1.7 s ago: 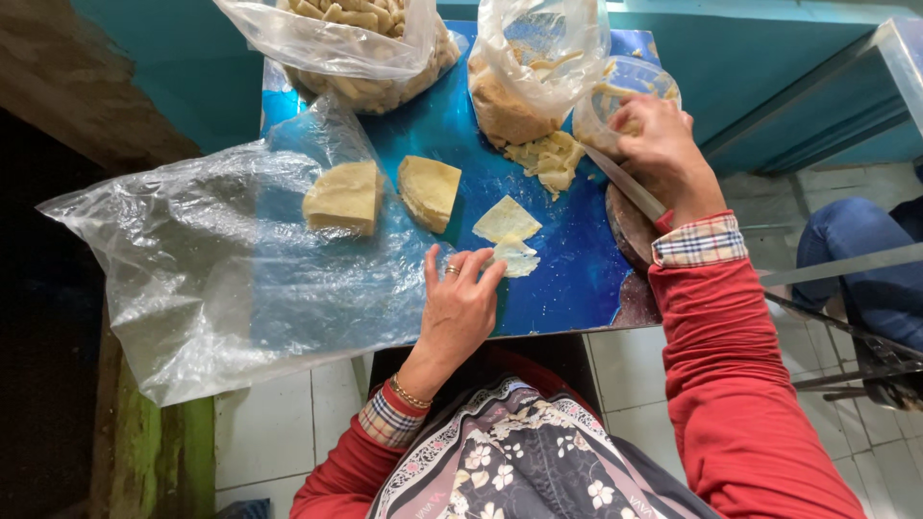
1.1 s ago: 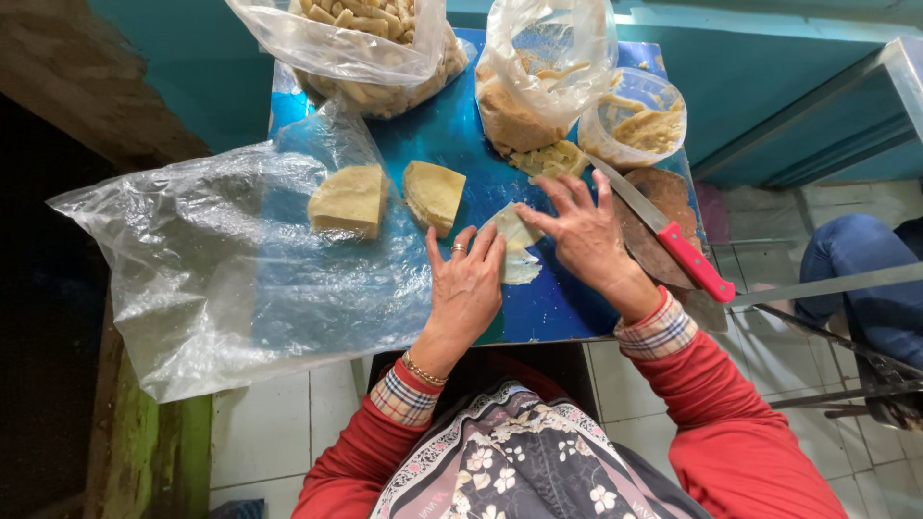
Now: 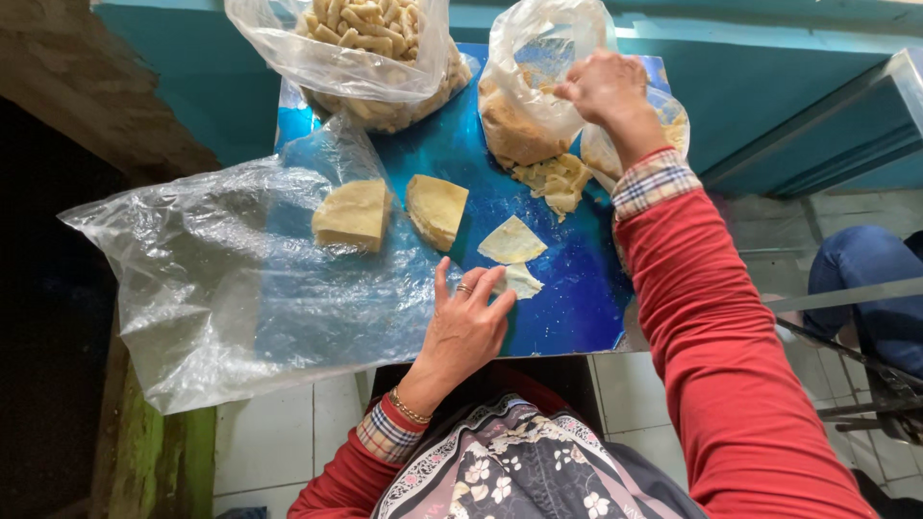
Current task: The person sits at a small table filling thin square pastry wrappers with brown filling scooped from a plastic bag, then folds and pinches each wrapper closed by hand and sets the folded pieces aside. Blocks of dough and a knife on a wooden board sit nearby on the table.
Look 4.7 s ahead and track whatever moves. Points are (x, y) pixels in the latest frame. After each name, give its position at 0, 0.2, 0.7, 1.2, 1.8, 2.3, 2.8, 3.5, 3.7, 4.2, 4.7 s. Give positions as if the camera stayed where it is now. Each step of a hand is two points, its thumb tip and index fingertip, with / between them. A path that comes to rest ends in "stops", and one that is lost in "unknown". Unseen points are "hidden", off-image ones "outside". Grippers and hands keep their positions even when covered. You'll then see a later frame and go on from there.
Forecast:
small plastic spoon: (549, 88) (541, 90) (570, 85) (548, 86) hidden hidden hidden hidden hidden hidden hidden
large pastry wrapper scrap: hidden hidden hidden (565, 183) (603, 147) (600, 144) (578, 169) hidden hidden hidden hidden
small pastry wrapper scrap: hidden hidden hidden hidden hidden hidden hidden (578, 160) (582, 162) (583, 170) (548, 197)
left hand: (500, 314)/(508, 296) (504, 321)/(514, 302) (512, 325)/(524, 311) (511, 293)/(527, 286) (593, 164)/(588, 134) (576, 148)/(580, 126) (530, 166)/(534, 166) (572, 157)/(566, 139) (574, 172)/(578, 149) (556, 175)/(556, 166) (541, 199)/(543, 179)
right hand: (558, 90)/(566, 87) (551, 95)/(549, 92) (591, 84)/(588, 80) (576, 192)/(577, 190) (622, 138)/(617, 136) (637, 131)/(627, 126) (605, 162)/(606, 148) (592, 162)/(589, 148) (600, 155)/(591, 144) (615, 143)/(601, 139) (578, 161)/(582, 150)

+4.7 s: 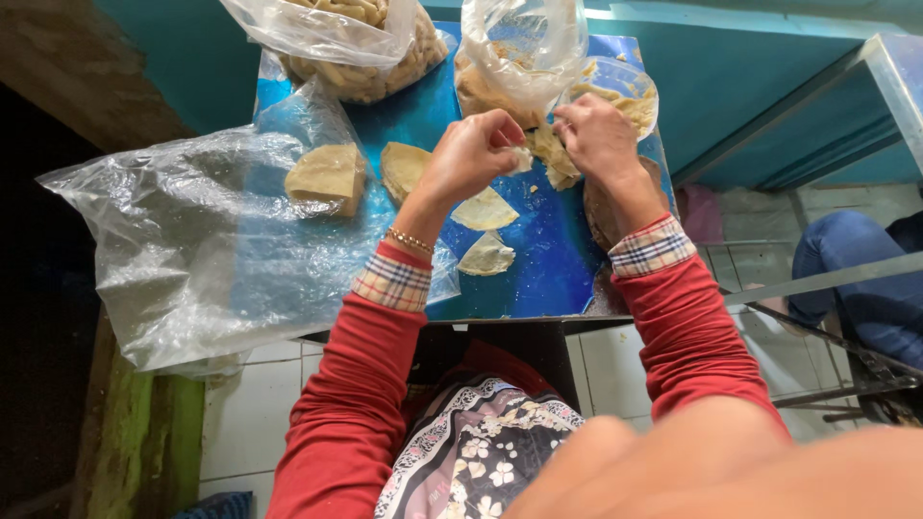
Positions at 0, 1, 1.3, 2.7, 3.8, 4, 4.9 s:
small pastry wrapper scrap: (519, 159) (508, 241) (498, 242) hidden hidden hidden hidden
left hand: (513, 160)/(514, 141) (495, 242)/(497, 235) (484, 254)/(489, 254) (481, 291)/(483, 277) stops
right hand: (552, 128)/(555, 117) (522, 238)/(520, 233) (518, 249)/(516, 244) (630, 134)/(618, 118) (545, 253)/(508, 242) (574, 215)/(545, 201) (528, 73)/(531, 65)

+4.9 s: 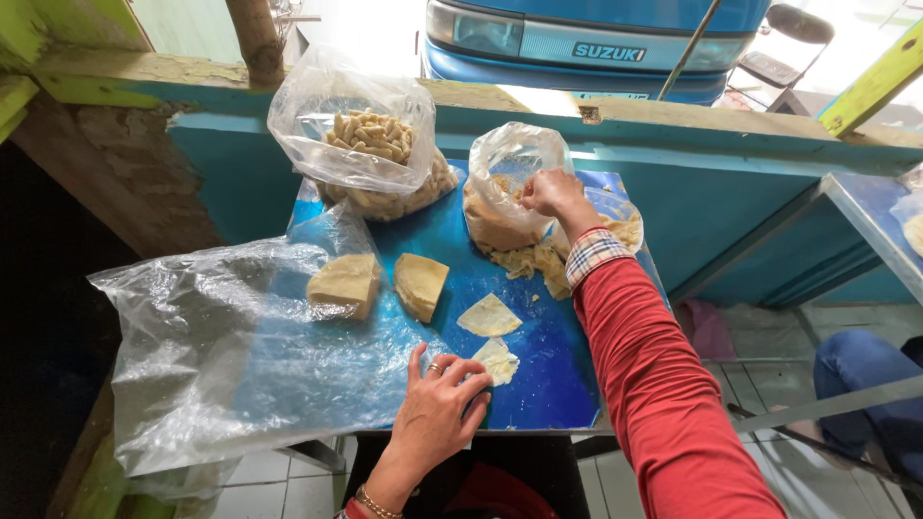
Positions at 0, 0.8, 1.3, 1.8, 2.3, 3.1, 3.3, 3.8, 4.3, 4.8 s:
small plastic spoon: (516, 195) (503, 186) (534, 175) (529, 278) (509, 362) (530, 193) (518, 192) stops
left hand: (485, 398)/(486, 385) (484, 399)/(486, 385) (481, 403)/(484, 389) (474, 391)/(481, 380) (477, 385)/(491, 367) (477, 388)/(480, 365) (471, 377)/(465, 362) (477, 371)/(475, 369) (482, 370)/(479, 358) (491, 384)/(491, 359)
right hand: (523, 204)/(525, 198) (515, 189)/(502, 187) (549, 171)/(541, 171) (556, 277)/(544, 272) (528, 361)/(522, 349) (544, 176)/(543, 165) (535, 282)/(534, 276) (513, 371)/(515, 362) (514, 372)/(516, 350) (502, 385)/(511, 354)

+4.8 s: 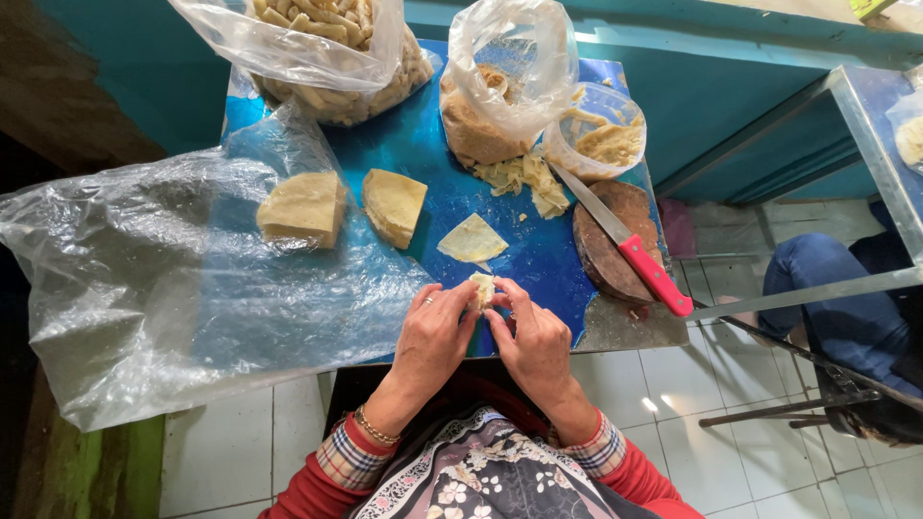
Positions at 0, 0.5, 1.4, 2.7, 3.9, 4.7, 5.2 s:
torn thin pastry wrapper: (480, 291) (480, 285) (480, 301) (486, 306) (483, 301) (479, 299) (478, 269)
left hand: (475, 311)/(476, 287) (470, 307)/(470, 304) (471, 318)/(472, 314) (480, 291)/(480, 284) (469, 315)/(470, 317) (465, 307)/(470, 301) (472, 285)/(466, 280)
right hand: (487, 311)/(497, 281) (485, 307)/(483, 298) (485, 317)/(486, 309) (485, 328)/(485, 318) (486, 320)/(489, 311) (486, 307)/(481, 289) (487, 271)/(483, 253)

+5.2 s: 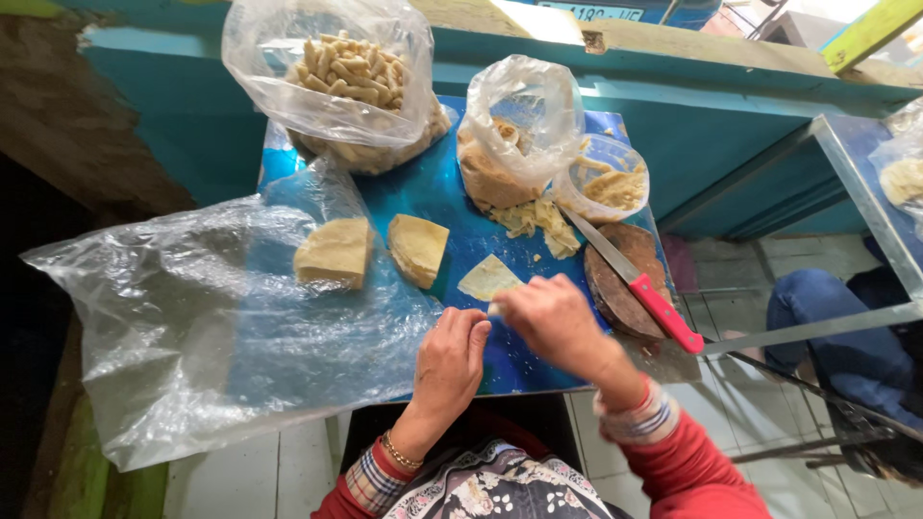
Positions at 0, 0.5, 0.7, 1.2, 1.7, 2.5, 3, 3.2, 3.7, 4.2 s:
small plastic spoon: (521, 140) (521, 140) (521, 140) (521, 140) (521, 140) (507, 130) (504, 132) (515, 127) (533, 120) (509, 266)
left hand: (488, 325)/(481, 320) (480, 327)/(478, 315) (489, 334)/(486, 310) (486, 321)/(483, 298) (487, 322)/(483, 296) (490, 323)/(485, 300) (489, 323)/(485, 299) (489, 323)/(485, 300) (488, 322)/(486, 300) (473, 311)/(479, 287)
right hand: (501, 312)/(498, 294) (447, 160)/(450, 144) (562, 252)/(557, 236) (606, 213)/(600, 204) (543, 274)/(507, 256) (514, 144)/(514, 142) (508, 132)/(513, 127) (515, 115)/(515, 121) (559, 115)/(550, 115) (537, 261)/(531, 253)

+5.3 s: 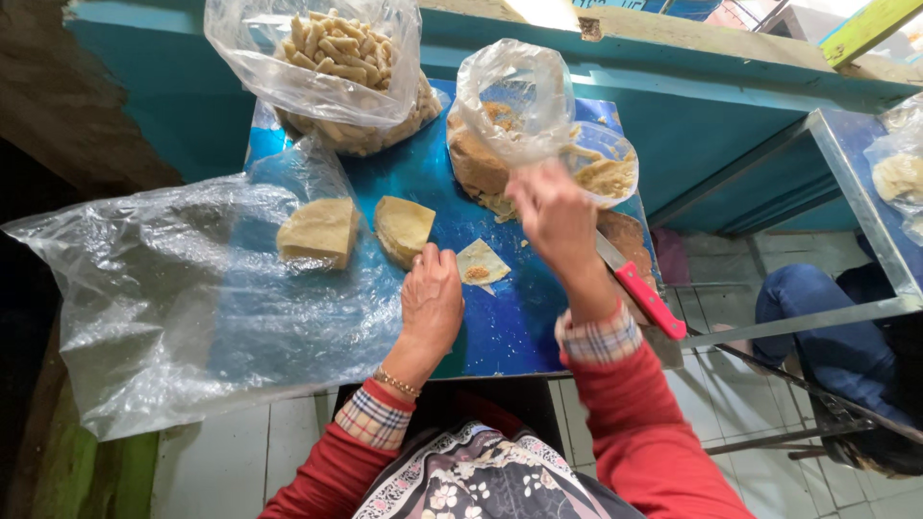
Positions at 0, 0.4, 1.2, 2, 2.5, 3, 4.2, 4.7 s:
fan-shaped thin pastry wrapper: (480, 265) (478, 263) (475, 254) (478, 286) (481, 284) (481, 282) (403, 50) hidden
left hand: (446, 283)/(448, 270) (450, 272)/(448, 258) (463, 278)/(467, 275) (469, 294)/(463, 285) (471, 294)/(470, 296) (473, 293)/(474, 292) (453, 285)/(464, 267) (467, 285)/(469, 269)
right hand: (512, 193)/(520, 180) (498, 267)/(510, 262) (481, 287)/(481, 268) (487, 310)/(481, 298) (487, 295)/(490, 290) (485, 292)/(488, 281) (429, 58)/(424, 28) (424, 209)/(423, 205)

